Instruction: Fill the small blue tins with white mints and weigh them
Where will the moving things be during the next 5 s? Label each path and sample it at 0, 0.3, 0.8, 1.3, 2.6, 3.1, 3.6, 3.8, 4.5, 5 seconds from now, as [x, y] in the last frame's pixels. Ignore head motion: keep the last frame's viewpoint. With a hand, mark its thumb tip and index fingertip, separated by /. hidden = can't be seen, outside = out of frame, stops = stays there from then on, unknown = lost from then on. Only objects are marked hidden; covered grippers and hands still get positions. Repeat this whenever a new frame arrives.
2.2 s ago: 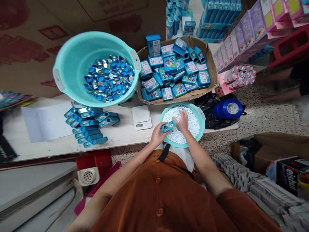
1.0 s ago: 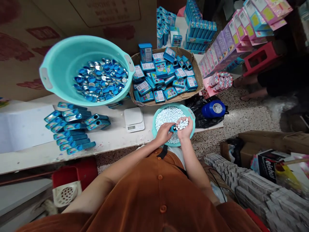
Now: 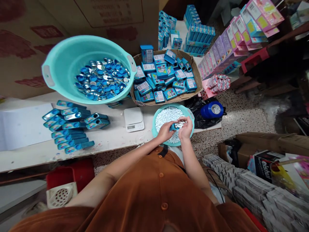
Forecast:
small blue mint tin: [173, 128] [174, 128] [175, 127] [165, 125] [169, 126] [171, 128] [173, 127] [173, 127] [176, 127] [177, 126]
left hand: [174, 131]/[178, 122] [174, 131]/[178, 123] [175, 131]/[178, 123] [164, 129]/[164, 122] [166, 130]/[172, 121] [171, 130]/[174, 123] [172, 130]/[176, 122] [173, 130]/[177, 122] [177, 130]/[178, 121] [176, 130]/[175, 118]
right hand: [188, 117]/[181, 120] [189, 117]/[181, 120] [193, 116]/[185, 120] [178, 118]/[178, 118] [185, 112]/[181, 115] [185, 113]/[180, 119] [187, 114]/[182, 116] [189, 115]/[182, 119] [191, 116]/[181, 120] [203, 117]/[191, 118]

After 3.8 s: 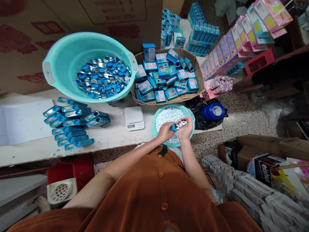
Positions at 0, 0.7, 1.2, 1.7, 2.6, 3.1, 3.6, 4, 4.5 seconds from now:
small blue mint tin: [173, 128] [176, 127] [177, 127] [176, 127] [169, 132] [156, 131] [139, 131] [128, 129] [126, 115]
left hand: [173, 131]/[178, 123] [177, 131]/[179, 122] [176, 131]/[175, 118] [175, 131]/[175, 124] [168, 136]/[168, 127] unknown
right hand: [190, 117]/[183, 120] [192, 118]/[182, 122] [204, 119]/[192, 119] [204, 123]/[195, 124] [176, 128]/[174, 132] unknown

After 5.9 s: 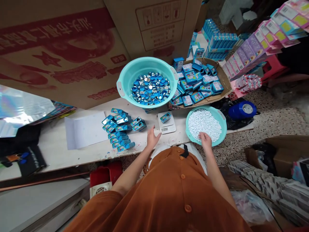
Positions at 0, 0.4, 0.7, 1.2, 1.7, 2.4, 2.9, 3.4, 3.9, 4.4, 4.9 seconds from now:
small blue mint tin: [165, 118] [167, 117] [191, 118] [199, 124] [199, 124] [199, 129] [192, 127] [172, 124] [163, 118] stops
left hand: [160, 133]/[155, 125] [169, 120]/[166, 116] [190, 123]/[189, 116] [198, 126]/[199, 120] [199, 128]/[200, 122] [198, 132]/[199, 126] [192, 131]/[192, 126] [173, 127]/[170, 122] [164, 120]/[161, 116] [162, 126]/[156, 117] [160, 131]/[155, 124]
right hand: [201, 133]/[199, 134] [208, 133]/[205, 134] [212, 130]/[209, 132] [216, 131]/[211, 132] [218, 131]/[213, 132] [214, 133]/[210, 134] [212, 136]/[209, 136] [211, 136]/[208, 136] [207, 135]/[205, 135] stops

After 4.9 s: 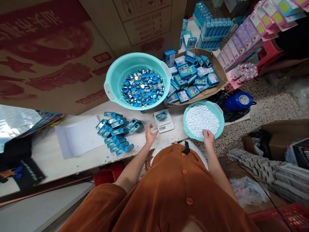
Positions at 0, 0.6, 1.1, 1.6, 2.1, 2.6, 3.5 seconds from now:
small blue mint tin: [161, 116] [162, 115] [193, 116] [195, 117] [195, 119] [177, 121] [160, 116]
left hand: [157, 130]/[152, 124] [163, 119]/[160, 114] [193, 120]/[194, 113] [194, 120]/[196, 114] [196, 122]/[197, 117] [178, 125]/[175, 118] [160, 122]/[155, 114]
right hand: [205, 131]/[202, 131] [205, 132]/[202, 132] [207, 134]/[204, 134] [209, 137]/[205, 137] [210, 137]/[206, 137] [209, 137]/[206, 136] [207, 134]/[204, 134]

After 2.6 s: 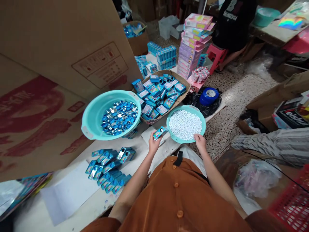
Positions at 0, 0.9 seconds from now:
small blue mint tin: [160, 133] [147, 135]
left hand: [162, 136]/[158, 132] [148, 140]/[141, 135]

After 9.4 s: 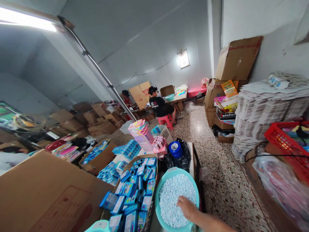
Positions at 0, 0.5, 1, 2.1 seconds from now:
right hand: [181, 207]/[177, 210] [181, 202]/[179, 206] [160, 222]/[159, 220] outside

